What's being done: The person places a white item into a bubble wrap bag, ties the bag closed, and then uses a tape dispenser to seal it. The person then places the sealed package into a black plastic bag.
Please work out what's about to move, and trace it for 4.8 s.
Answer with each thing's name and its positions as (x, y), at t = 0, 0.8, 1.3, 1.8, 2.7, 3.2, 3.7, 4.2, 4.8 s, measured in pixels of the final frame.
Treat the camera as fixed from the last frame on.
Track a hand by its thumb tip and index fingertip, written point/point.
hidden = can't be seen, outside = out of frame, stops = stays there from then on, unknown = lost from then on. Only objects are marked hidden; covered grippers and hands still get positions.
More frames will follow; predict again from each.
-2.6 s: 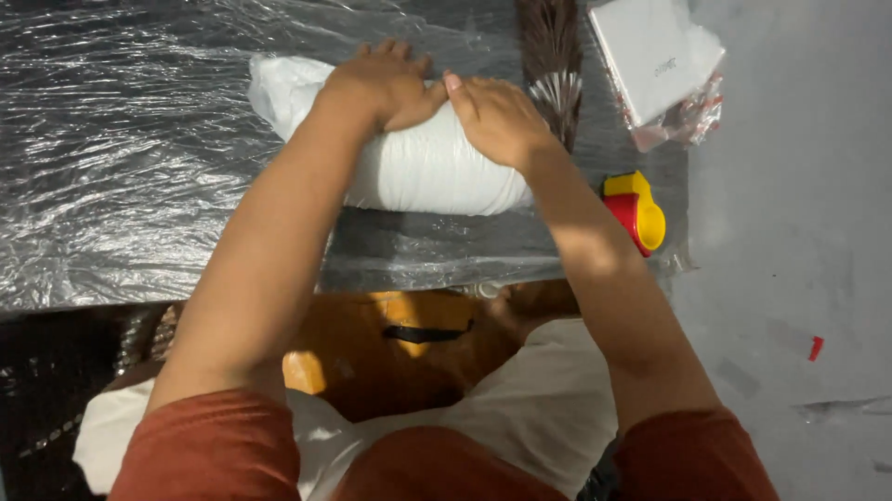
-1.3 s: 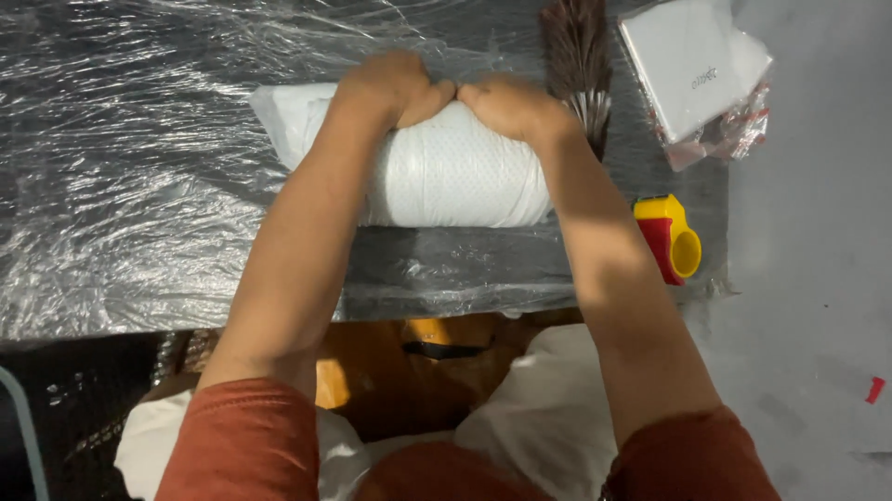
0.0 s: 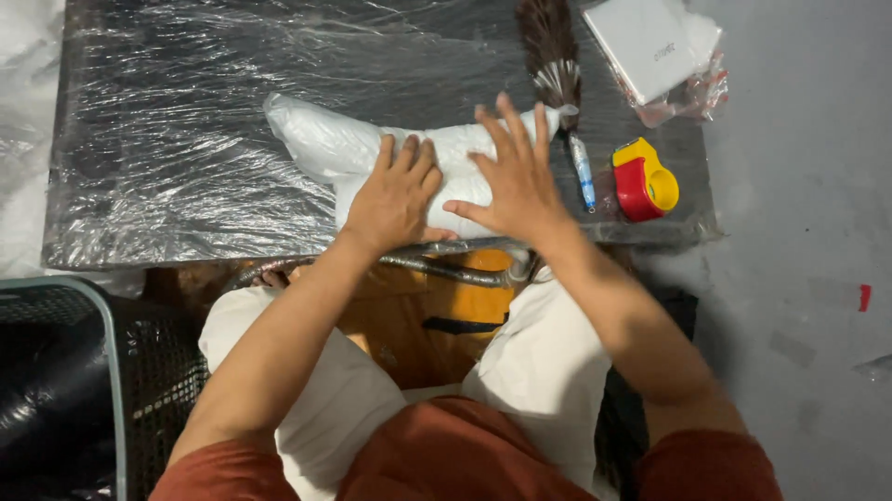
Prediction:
white bubble-wrapped package: (425, 174) (431, 162) (434, 167) (434, 167) (433, 164) (430, 158) (430, 159) (438, 161) (439, 161)
left hand: (452, 243)/(431, 171) (455, 227)/(452, 147) (456, 229)/(456, 158) (452, 231)/(458, 175) (452, 231)/(449, 169) (453, 225)/(446, 153) (449, 223)/(440, 156) (447, 229)/(447, 143) (463, 217)/(464, 143)
right hand: (439, 204)/(471, 144) (470, 219)/(466, 142) (472, 219)/(468, 151) (470, 224)/(468, 151) (459, 158)/(467, 114) (463, 141)/(464, 118) (452, 222)/(466, 123) (463, 219)/(465, 140) (470, 211)/(473, 136)

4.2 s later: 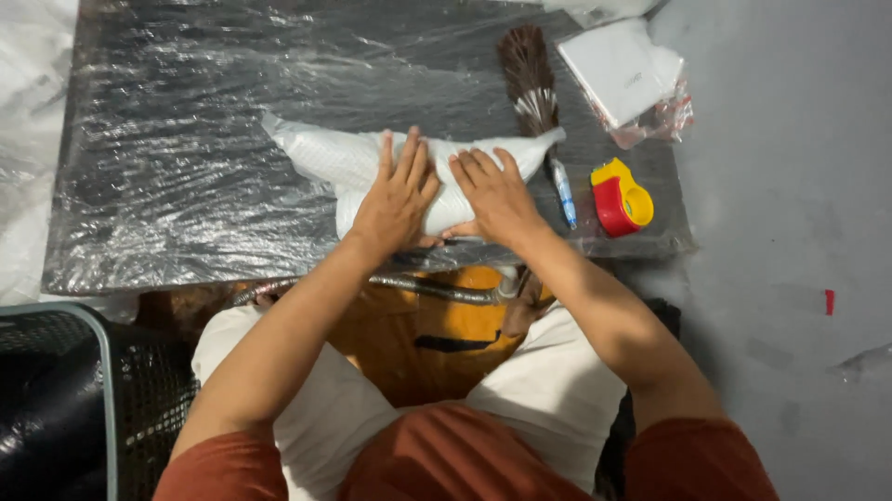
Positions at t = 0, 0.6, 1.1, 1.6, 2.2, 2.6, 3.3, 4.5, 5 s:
red and yellow tape dispenser: (622, 198) (622, 198) (622, 198) (619, 193) (635, 161) (480, 147) (462, 158) (470, 300) (464, 294)
left hand: (436, 245)/(433, 165) (450, 233)/(449, 165) (438, 243)/(449, 182) (437, 244)/(451, 185) (432, 219)/(450, 180) (443, 220)/(453, 181) (434, 209)/(440, 176) (447, 224)/(427, 145) (458, 249)/(429, 156)
right hand: (450, 235)/(450, 162) (457, 228)/(458, 158) (547, 186)/(565, 149) (608, 215)/(628, 214) (680, 145)/(656, 148) (488, 114)/(493, 136) (460, 121)/(466, 144) (476, 304)/(471, 302) (467, 296)/(463, 299)

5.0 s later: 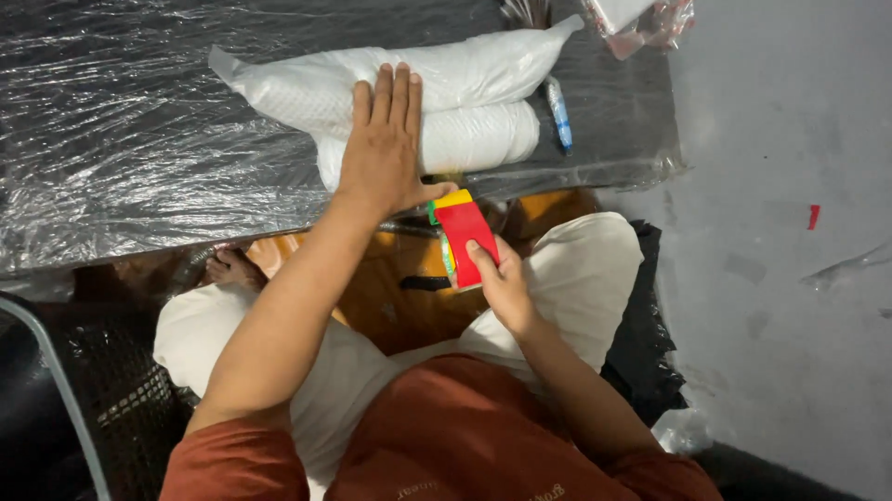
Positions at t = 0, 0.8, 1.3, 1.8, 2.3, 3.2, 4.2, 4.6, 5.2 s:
white bubble-wrapped package: (415, 107) (419, 110) (419, 111) (423, 114) (425, 113) (418, 149) (405, 152) (405, 155) (451, 128)
red and yellow tape dispenser: (464, 239) (458, 252) (627, 110) (616, 122) stops
left hand: (456, 191)/(417, 78) (451, 174)/(418, 80) (450, 180)/(419, 88) (457, 176)/(425, 85) (456, 172)/(422, 74) (436, 204)/(417, 91) (418, 221)/(414, 127) (474, 220)/(443, 106) (444, 169)/(436, 103)
right hand: (471, 244)/(464, 245) (471, 250)/(469, 252) (607, 124)/(628, 131) (598, 79)/(627, 49) (436, 160)/(437, 48) (436, 204)/(429, 96) (476, 159)/(499, 71) (606, 199)/(613, 180) (618, 294)/(623, 292)

